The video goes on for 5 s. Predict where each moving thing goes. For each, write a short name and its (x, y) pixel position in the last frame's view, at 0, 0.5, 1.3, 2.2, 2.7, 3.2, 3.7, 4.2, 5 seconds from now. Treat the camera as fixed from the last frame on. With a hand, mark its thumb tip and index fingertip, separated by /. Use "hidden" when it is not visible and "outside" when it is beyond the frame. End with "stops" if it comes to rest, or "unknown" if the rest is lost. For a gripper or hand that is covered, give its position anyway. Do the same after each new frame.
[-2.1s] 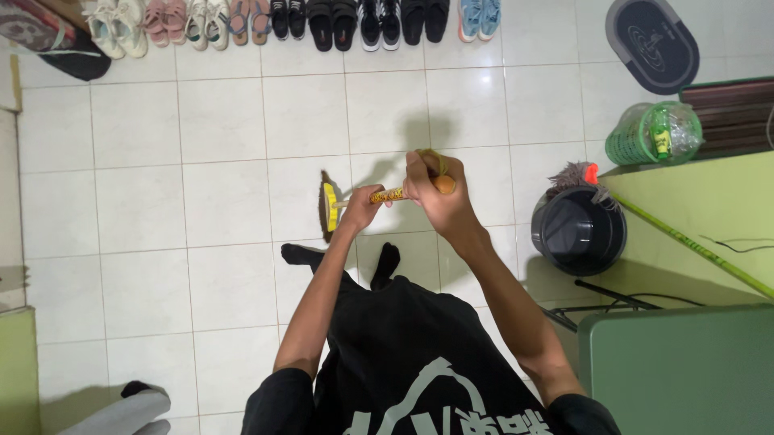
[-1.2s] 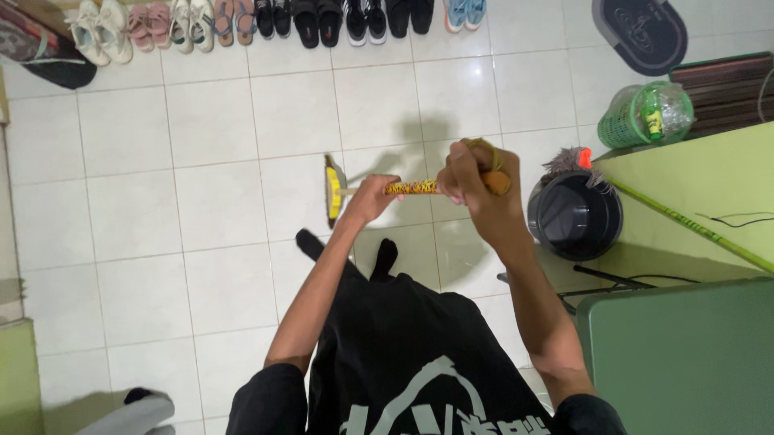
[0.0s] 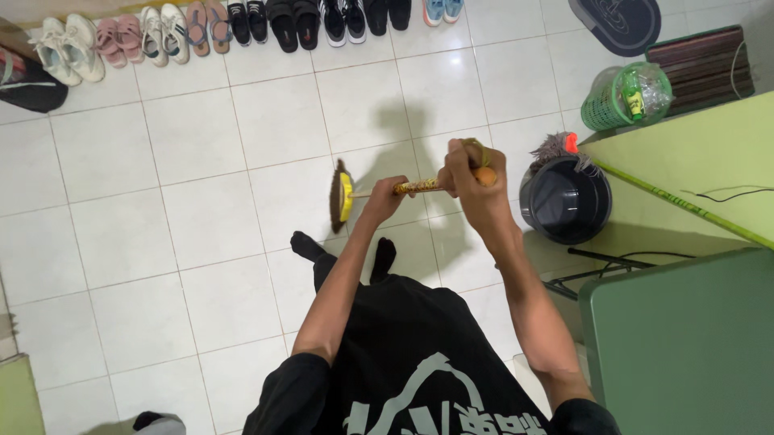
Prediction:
yellow broom with leopard-print handle: (403, 188) (400, 196) (394, 198) (383, 190) (357, 210) (376, 206) (394, 194) (391, 207) (411, 186)
left hand: (409, 190)/(410, 191) (401, 203)/(403, 204) (399, 198)/(404, 197) (388, 194)/(391, 196) (362, 216)/(358, 219) (380, 207)/(383, 204) (401, 194)/(403, 191) (395, 220)/(391, 217) (414, 200)/(407, 188)
right hand: (452, 142)/(465, 180) (487, 141)/(503, 188) (418, 151)/(440, 181) (466, 135)/(483, 180) (416, 172)/(427, 195) (392, 172)/(416, 197) (442, 142)/(469, 178) (425, 161)/(454, 187) (431, 143)/(464, 162)

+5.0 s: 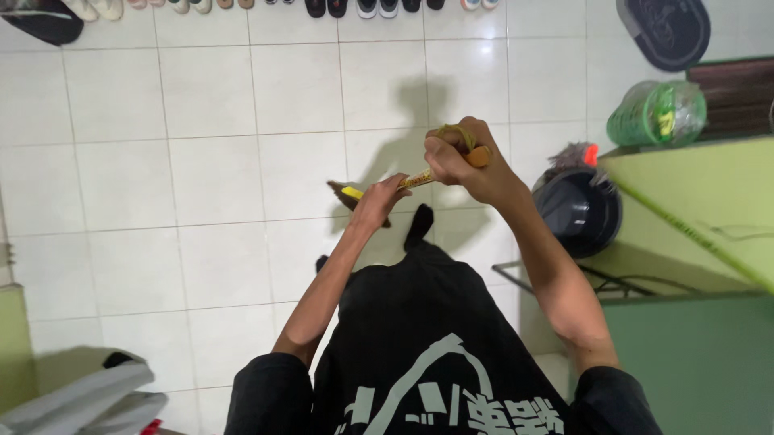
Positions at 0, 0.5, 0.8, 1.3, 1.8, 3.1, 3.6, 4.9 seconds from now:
yellow broom with leopard-print handle: (408, 182) (474, 171) (475, 163) (489, 166) (470, 185) (482, 141) (487, 175) (540, 175)
left hand: (411, 195)/(406, 181) (465, 177)/(457, 163) (470, 168)/(463, 158) (472, 170)/(468, 161) (457, 195)/(448, 188) (466, 146)/(463, 138) (479, 189)/(466, 177) (601, 129)/(587, 135)
right hand: (429, 144)/(463, 168) (510, 143)/(542, 163) (507, 152)/(538, 168) (549, 167)/(586, 183) (543, 132)/(572, 163) (529, 148)/(550, 161) (602, 103)/(619, 144) (500, 179)/(504, 154)

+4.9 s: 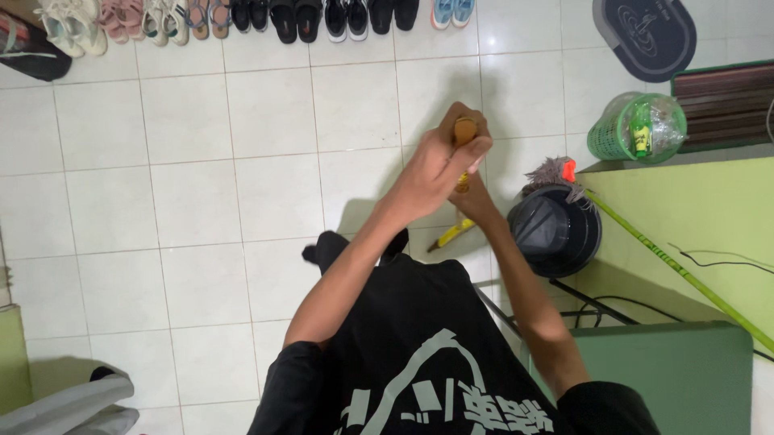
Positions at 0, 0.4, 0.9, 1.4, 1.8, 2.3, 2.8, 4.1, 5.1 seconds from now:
yellow broom with leopard-print handle: (463, 184) (472, 173) (474, 171) (451, 158) (441, 146) (452, 167) (425, 164) (455, 126) (370, 141)
left hand: (485, 140)/(479, 145) (493, 128)/(485, 135) (514, 136)/(497, 147) (522, 172)/(507, 158) (514, 175)/(499, 162) (518, 158)/(502, 153) (510, 163)/(492, 167) (490, 156)/(499, 79) (389, 152)/(386, 138)
right hand: (440, 187)/(445, 162) (459, 176)/(460, 177) (447, 171)/(449, 153) (456, 153)/(447, 159) (507, 181)/(496, 176) (468, 164)/(494, 158) (486, 168)/(467, 151) (438, 128)/(433, 126) (375, 98)/(382, 80)

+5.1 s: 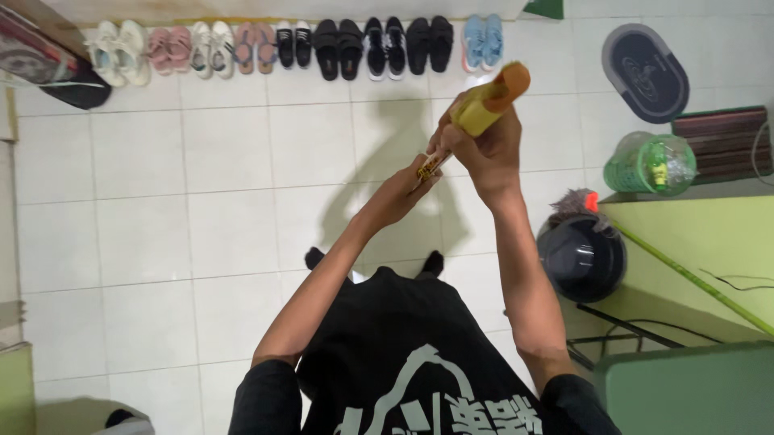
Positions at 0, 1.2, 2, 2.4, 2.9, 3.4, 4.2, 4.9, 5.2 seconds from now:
yellow broom with leopard-print handle: (427, 169) (210, 152) (93, 142) (48, 121) (46, 120) (26, 110) (1, 99) (27, 107) (28, 100)
left hand: (435, 179)/(430, 166) (238, 159)/(237, 151) (116, 150)/(121, 142) (84, 137)/(82, 126) (83, 138)/(83, 127) (81, 131)/(76, 117) (49, 115)/(54, 105) (78, 125)/(79, 113) (84, 118)/(85, 112)
right hand: (450, 130)/(458, 114) (254, 108)/(269, 131) (143, 120)/(152, 144) (64, 99)/(78, 122) (58, 88)/(75, 111) (7, 71)/(20, 92) outside/(8, 94) outside/(18, 97) outside

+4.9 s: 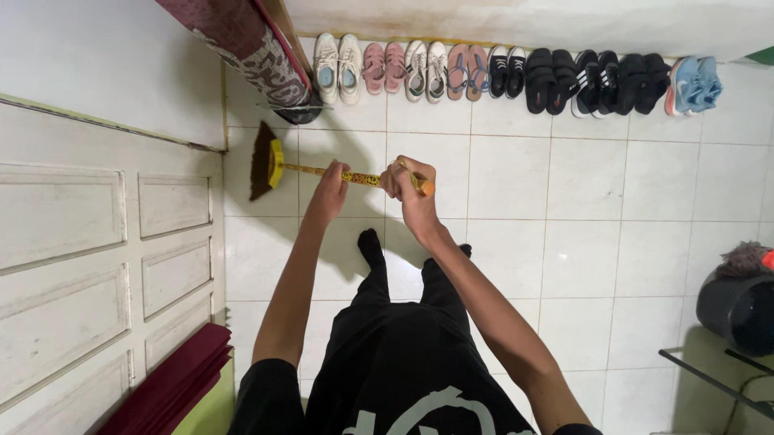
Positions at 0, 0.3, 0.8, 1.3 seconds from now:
yellow broom with leopard-print handle: (348, 176) (362, 175) (391, 176) (359, 185)
left hand: (346, 180)/(348, 169) (361, 178)/(362, 172) (393, 177)/(391, 171) (354, 191)/(352, 184)
right hand: (397, 164)/(405, 191) (402, 163)/(406, 186) (422, 158)/(419, 180) (415, 150)/(422, 181)

